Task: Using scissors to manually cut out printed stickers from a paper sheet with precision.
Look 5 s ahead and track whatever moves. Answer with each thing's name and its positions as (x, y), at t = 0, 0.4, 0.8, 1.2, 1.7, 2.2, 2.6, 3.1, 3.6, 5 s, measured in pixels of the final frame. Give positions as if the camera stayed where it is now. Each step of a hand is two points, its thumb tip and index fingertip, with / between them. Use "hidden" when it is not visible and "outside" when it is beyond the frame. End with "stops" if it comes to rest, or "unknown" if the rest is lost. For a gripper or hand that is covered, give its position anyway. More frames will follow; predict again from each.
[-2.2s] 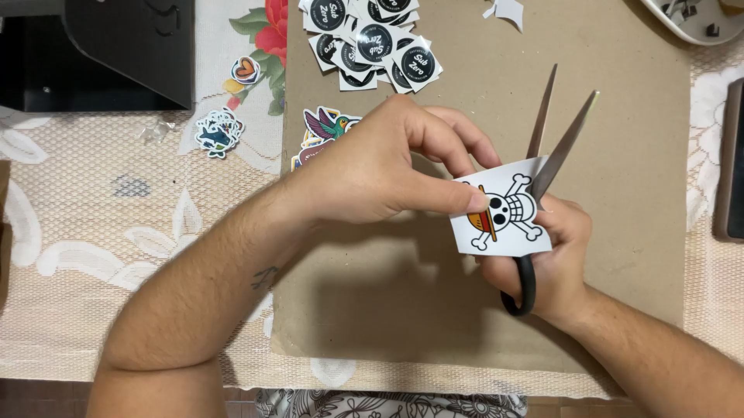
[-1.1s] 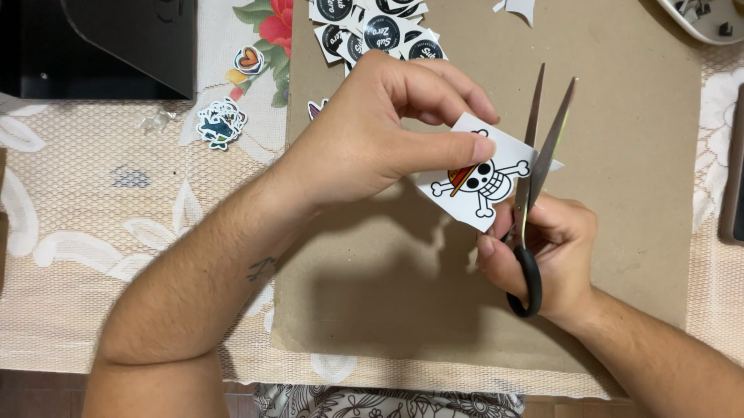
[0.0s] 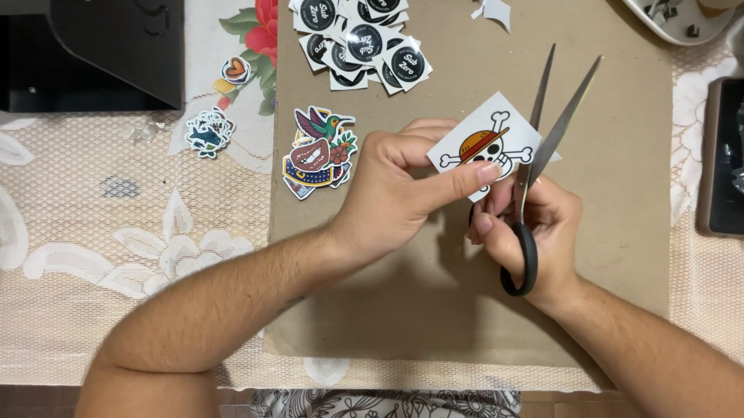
black-handled scissors: (523, 189) (521, 188) (523, 185) (521, 184) (516, 186) (501, 197) (511, 194) (508, 201) (502, 207) (492, 211)
straw-hat skull sticker sheet: (486, 149) (485, 142) (486, 144) (489, 129) (492, 117) (485, 115) (511, 108) (508, 129) (504, 134) (499, 149)
left hand: (498, 172)/(480, 199) (492, 164)/(467, 185) (494, 166)/(483, 184) (486, 149)/(470, 164) (474, 124)/(465, 132) (467, 110)/(455, 116) (482, 137)/(484, 125) (484, 145)/(483, 154) (479, 147)/(476, 149) (482, 153)/(469, 157)
right hand: (478, 214)/(498, 221) (475, 214)/(498, 218) (477, 209)/(497, 220) (477, 208)/(499, 219) (473, 213)/(492, 223) (460, 227)/(483, 236) (466, 221)/(490, 231) (465, 224)/(487, 228) (461, 232)/(479, 235) (456, 242)/(475, 245)

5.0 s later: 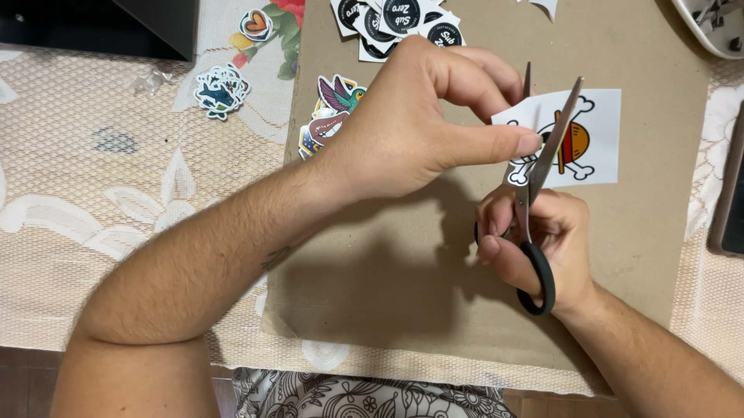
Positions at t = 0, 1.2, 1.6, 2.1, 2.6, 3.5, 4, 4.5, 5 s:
black-handled scissors: (523, 207) (530, 201) (532, 198) (524, 201) (525, 201) (542, 194) (545, 190) (545, 190) (536, 192)
straw-hat skull sticker sheet: (556, 139) (556, 136) (558, 132) (542, 138) (542, 138) (549, 141) (544, 145) (541, 145) (527, 148)
left hand: (536, 142)/(520, 144) (530, 149)/(522, 153) (532, 146)/(526, 149) (536, 131)/(523, 145) (534, 133)/(528, 144) (529, 149)/(505, 169) (529, 162)/(526, 184) (523, 166)/(518, 179) (542, 129)/(527, 139)
right hand: (480, 235)/(500, 240) (487, 226)/(506, 232) (488, 223)/(509, 231) (482, 227)/(501, 231) (482, 227)/(502, 230) (496, 220)/(516, 224) (500, 217)/(517, 223) (500, 215)/(513, 225) (488, 220)/(507, 228)

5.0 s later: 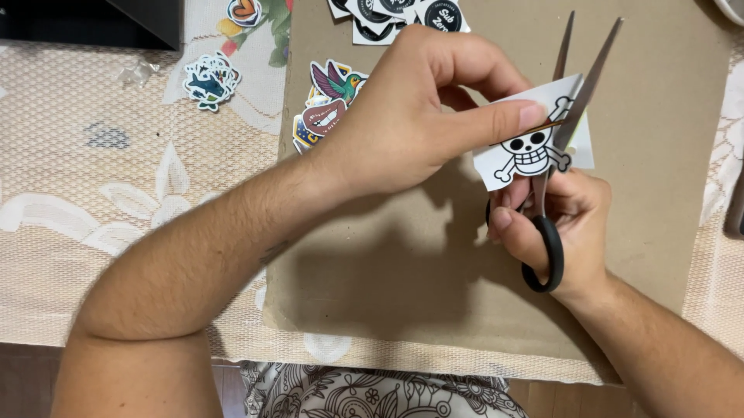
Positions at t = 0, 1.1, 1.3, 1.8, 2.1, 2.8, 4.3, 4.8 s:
black-handled scissors: (542, 179) (549, 190) (550, 191) (558, 174) (555, 182) (547, 178) (553, 188) (552, 188)
straw-hat skull sticker sheet: (530, 132) (535, 151) (539, 149) (548, 155) (542, 148) (525, 131) (538, 155) (537, 152)
left hand: (546, 112)/(530, 123) (540, 135)/(535, 139) (542, 137)/(537, 141) (536, 153)/(523, 164) (532, 138)/(536, 144) (540, 104)/(529, 119) (540, 150)/(530, 150) (536, 144)/(526, 147)
right hand: (490, 209)/(511, 217) (498, 207)/(505, 226) (501, 206)/(508, 222) (504, 202)/(513, 221) (504, 202)/(513, 221) (496, 209)/(518, 218) (505, 204)/(512, 222) (505, 194)/(510, 214)

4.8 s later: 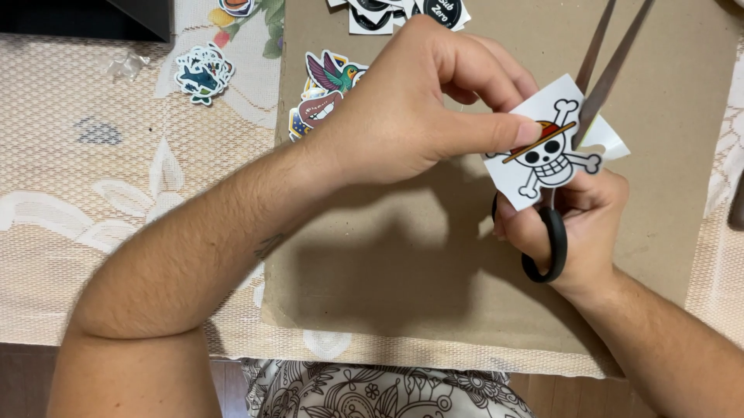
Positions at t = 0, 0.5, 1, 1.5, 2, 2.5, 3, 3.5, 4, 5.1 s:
black-handled scissors: (555, 180) (549, 170) (541, 170) (532, 175) (537, 161) (550, 166) (553, 163) (552, 164) (540, 171) (526, 187)
straw-hat skull sticker sheet: (541, 143) (521, 121) (504, 104) (496, 92) (528, 67) (532, 98) (534, 95) (542, 78) (558, 68) (567, 97)
left hand: (539, 135)/(529, 138) (537, 95)/(527, 101) (533, 75)/(526, 80) (535, 58)/(533, 66) (538, 96)/(541, 94) (560, 133)/(529, 167) (561, 129)/(523, 167) (540, 103)/(505, 129) (540, 78)/(517, 99) (555, 99)/(538, 101)
right hand: (506, 187)/(511, 207) (496, 194)/(521, 206) (491, 200)/(516, 211) (482, 208)/(506, 215) (486, 190)/(506, 202) (495, 192)/(509, 209) (499, 190)/(515, 212) (501, 194)/(524, 218) (492, 203)/(515, 216) (482, 220)/(505, 225)

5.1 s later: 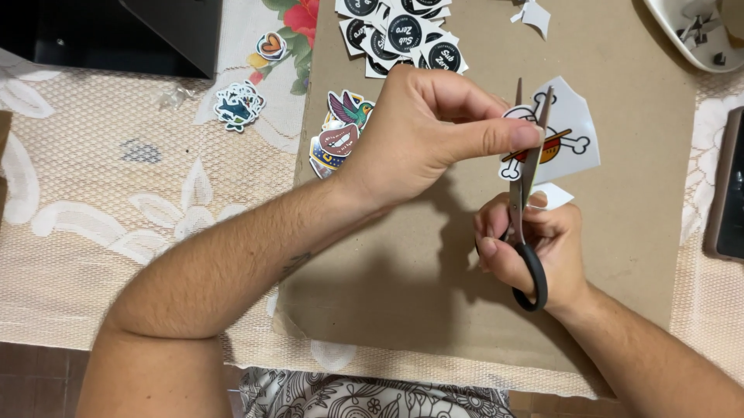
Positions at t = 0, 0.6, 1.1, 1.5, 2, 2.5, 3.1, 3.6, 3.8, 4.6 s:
black-handled scissors: (517, 209) (518, 209) (521, 208) (524, 206) (527, 204) (542, 199) stops
left hand: (537, 135)/(524, 137) (536, 143)/(523, 139) (536, 147)/(526, 140) (536, 147)/(529, 141) (535, 147)/(524, 143) (534, 156)/(486, 173) (537, 157)/(517, 174) (533, 150)/(486, 170) (534, 147)/(469, 166) (529, 136)/(500, 157)
right hand: (480, 237)/(500, 243) (480, 234)/(501, 238) (482, 234)/(503, 237) (485, 232)/(506, 238) (487, 229)/(513, 242) (499, 219)/(519, 233) (498, 217)/(521, 230) stops

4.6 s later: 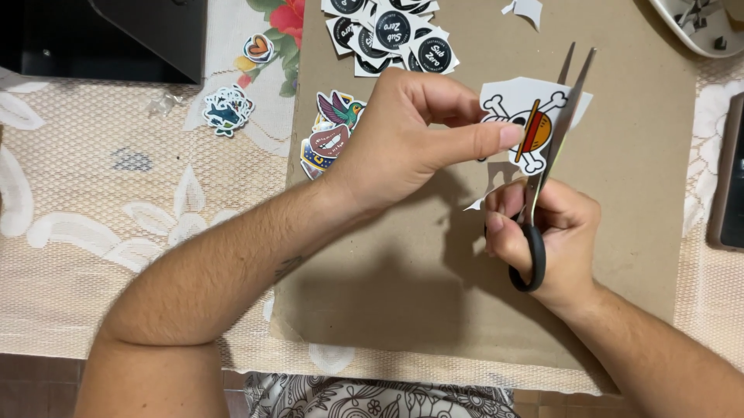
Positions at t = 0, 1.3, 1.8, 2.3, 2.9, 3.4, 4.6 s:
black-handled scissors: (532, 190) (523, 200) (515, 204) stops
straw-hat skull sticker sheet: (528, 125) (504, 156) (492, 161) (487, 164) (482, 165) (499, 160) (494, 157)
left hand: (518, 133)/(488, 156) (522, 167)/(512, 184) (509, 170)/(506, 174) (503, 175)/(493, 183) (511, 144)/(488, 167) (524, 136)/(503, 161) (520, 136)/(500, 158)
right hand: (490, 211)/(515, 230) (484, 225)/(504, 232) (478, 228)/(497, 238) (479, 231)/(500, 241) (474, 231)/(496, 238) (480, 229)/(499, 229) (477, 227)/(500, 236)

